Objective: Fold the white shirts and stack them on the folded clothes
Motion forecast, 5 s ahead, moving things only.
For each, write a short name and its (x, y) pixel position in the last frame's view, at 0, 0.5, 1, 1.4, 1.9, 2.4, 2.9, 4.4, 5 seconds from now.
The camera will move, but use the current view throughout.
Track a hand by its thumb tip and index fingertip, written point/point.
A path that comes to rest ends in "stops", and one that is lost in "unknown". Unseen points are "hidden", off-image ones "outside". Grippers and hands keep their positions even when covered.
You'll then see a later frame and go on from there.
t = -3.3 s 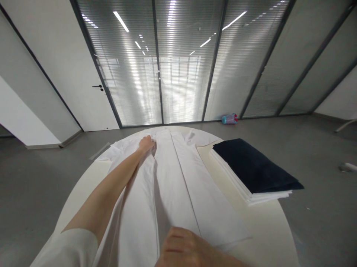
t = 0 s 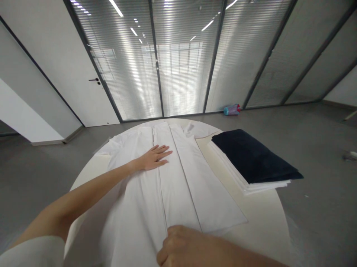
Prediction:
white shirt: (161, 177) (161, 175) (163, 183) (158, 193) (156, 204) (155, 197) (155, 199) (156, 200) (159, 192)
left hand: (166, 161)/(172, 152) (166, 148)/(171, 141) (162, 180)/(170, 164) (143, 244)/(152, 210) (145, 249)/(153, 213) outside/(161, 249) outside outside (144, 221)/(143, 188)
right hand: outside outside outside outside (140, 205)/(139, 192) (140, 175)/(153, 159) stops

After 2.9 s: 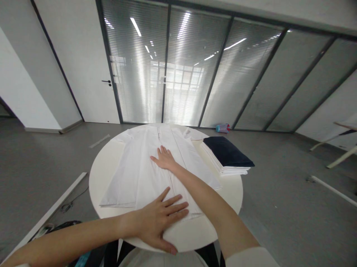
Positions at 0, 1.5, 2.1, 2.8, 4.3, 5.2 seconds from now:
left hand: (174, 262)/(191, 213) (176, 255)/(193, 210) (154, 182)/(153, 164) (163, 234)/(175, 201) (133, 220)/(148, 216) (130, 209)/(141, 204)
right hand: (151, 157)/(159, 149) (151, 157)/(158, 149) (151, 157)/(158, 149) (151, 157)/(158, 149) (204, 213)/(195, 203) (200, 221)/(191, 200)

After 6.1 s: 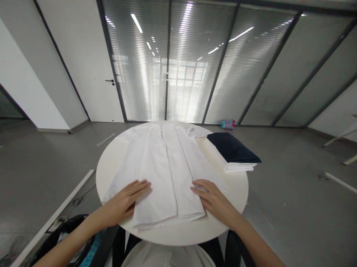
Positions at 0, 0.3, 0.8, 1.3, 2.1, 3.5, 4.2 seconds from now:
white shirt: (166, 166) (167, 166) (167, 166) (166, 157) (165, 156) (165, 151) (165, 152)
left hand: (134, 202)/(152, 188) (134, 196)/(152, 186) (136, 188)/(153, 184) (145, 167)/(139, 177) (147, 163)/(147, 158) (159, 162)/(164, 156) (160, 162)/(163, 153)
right hand: (201, 196)/(190, 189) (199, 194)/(188, 188) (192, 185)/(185, 182) (187, 166)/(190, 172) (188, 164)/(188, 161) (162, 164)/(162, 156) (166, 161)/(167, 152)

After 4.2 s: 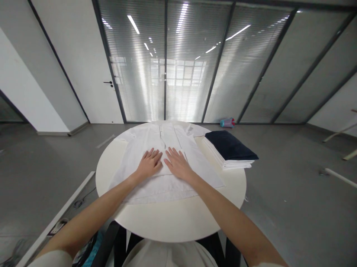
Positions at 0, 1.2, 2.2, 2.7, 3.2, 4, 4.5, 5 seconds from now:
white shirt: (163, 151) (165, 152) (164, 160) (164, 155) stops
left hand: (159, 161)/(161, 153) (158, 146)/(160, 138) (155, 126)/(151, 123) (150, 135)/(151, 132) (153, 139)/(152, 136) (156, 147)/(155, 143) (157, 135)/(158, 136) (159, 141)/(158, 137)
right hand: (164, 160)/(166, 152) (170, 142)/(170, 139) (168, 125)/(170, 122) (175, 135)/(174, 132) (176, 138)/(176, 139) (174, 144)/(174, 142) (165, 134)/(165, 133) (166, 140)/(169, 136)

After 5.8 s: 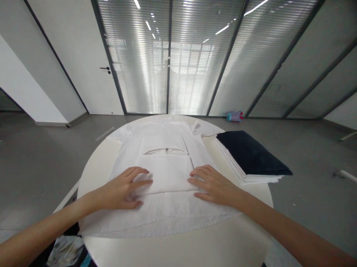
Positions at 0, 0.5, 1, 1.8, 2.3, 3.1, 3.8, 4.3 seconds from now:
white shirt: (166, 159) (167, 154) (164, 144) (163, 142) (163, 141) (163, 142) (165, 123) (170, 143)
left hand: (137, 197)/(152, 182) (140, 170)/(145, 167) (146, 147)/(144, 143) (147, 141)/(144, 139) (157, 132)/(157, 129) (155, 130)/(152, 133) (153, 124)/(151, 124) (163, 139)/(165, 140)
right hand: (196, 191)/(189, 182) (193, 172)/(188, 161) (180, 146)/(180, 149) (179, 139)/(181, 142) (170, 132)/(171, 130) (171, 133)/(172, 133) (178, 121)/(177, 119) (177, 140)/(176, 141)

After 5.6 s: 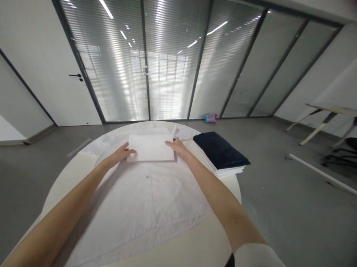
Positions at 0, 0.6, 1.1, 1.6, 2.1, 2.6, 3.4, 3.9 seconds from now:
white shirt: (152, 148) (221, 135) (222, 145) (223, 154) (220, 149) (223, 148) stops
white button-up shirt: (148, 179) (148, 179) (148, 179) (148, 179) (148, 179) (148, 179) (144, 177) (140, 176)
left hand: (136, 150)/(137, 145) (200, 123)/(198, 122) unknown
right hand: (166, 142)/(171, 140) (244, 141)/(249, 140) (243, 140)/(239, 143) (215, 143)/(219, 137) (214, 141)/(218, 136) (209, 135)/(212, 131) (178, 134)/(178, 134) (175, 135)/(181, 138)

